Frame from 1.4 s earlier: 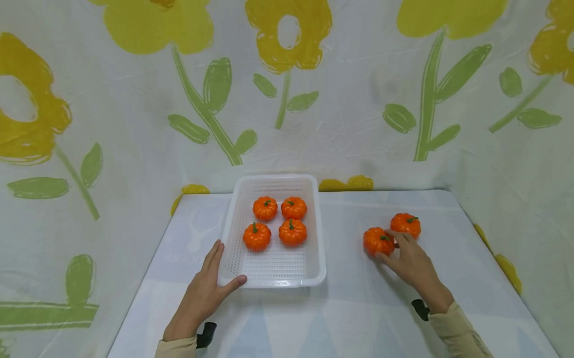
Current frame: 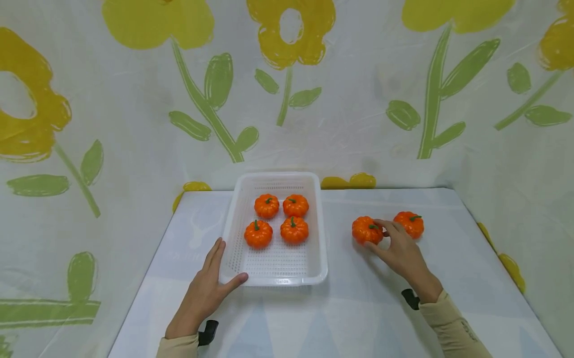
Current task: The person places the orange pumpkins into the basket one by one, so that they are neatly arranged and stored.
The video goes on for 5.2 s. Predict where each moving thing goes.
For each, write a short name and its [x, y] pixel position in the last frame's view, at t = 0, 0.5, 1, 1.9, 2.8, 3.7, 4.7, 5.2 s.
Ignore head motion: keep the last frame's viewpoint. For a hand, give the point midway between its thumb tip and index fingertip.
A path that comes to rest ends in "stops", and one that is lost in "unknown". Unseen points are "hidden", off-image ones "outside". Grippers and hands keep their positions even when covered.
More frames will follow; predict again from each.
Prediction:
small orange pumpkin: [367, 231] [363, 230] [360, 232] [357, 235] [353, 235] [347, 234] [334, 218] [316, 219]
right hand: [369, 235] [366, 235] [362, 236] [359, 238] [354, 238] [348, 238] [335, 222] [318, 224]

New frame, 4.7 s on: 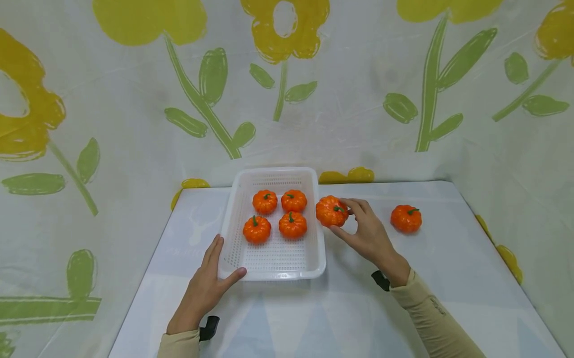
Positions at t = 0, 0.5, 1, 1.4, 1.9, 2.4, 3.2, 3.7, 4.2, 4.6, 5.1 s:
small orange pumpkin: [332, 212] [313, 214] [289, 229] [282, 246] [283, 256] stops
right hand: [332, 216] [316, 219] [292, 233] [283, 250] [284, 257] [285, 257] [337, 222] [403, 212] [408, 217] stops

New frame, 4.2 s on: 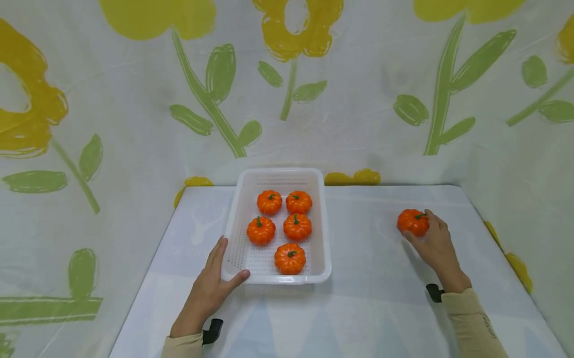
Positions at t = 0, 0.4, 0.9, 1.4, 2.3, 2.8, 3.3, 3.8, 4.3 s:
small orange pumpkin: [413, 223] [413, 223] [413, 223] [411, 224] [410, 225] [410, 225] [410, 225] [413, 217] [405, 208]
right hand: [416, 222] [415, 220] [416, 222] [413, 223] [413, 225] [411, 226] [412, 225] [415, 218] [404, 210]

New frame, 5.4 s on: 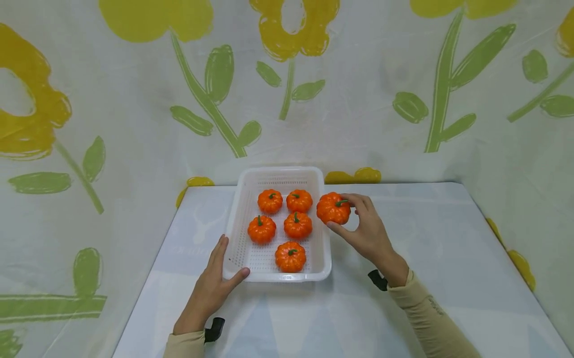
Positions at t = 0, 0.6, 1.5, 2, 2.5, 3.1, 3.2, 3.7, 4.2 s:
small orange pumpkin: [334, 210] [304, 226] [274, 244] [265, 250] [263, 255] stops
right hand: [332, 212] [303, 229] [271, 244] [262, 249] [260, 257] [264, 257] [264, 256] [266, 247] [306, 238]

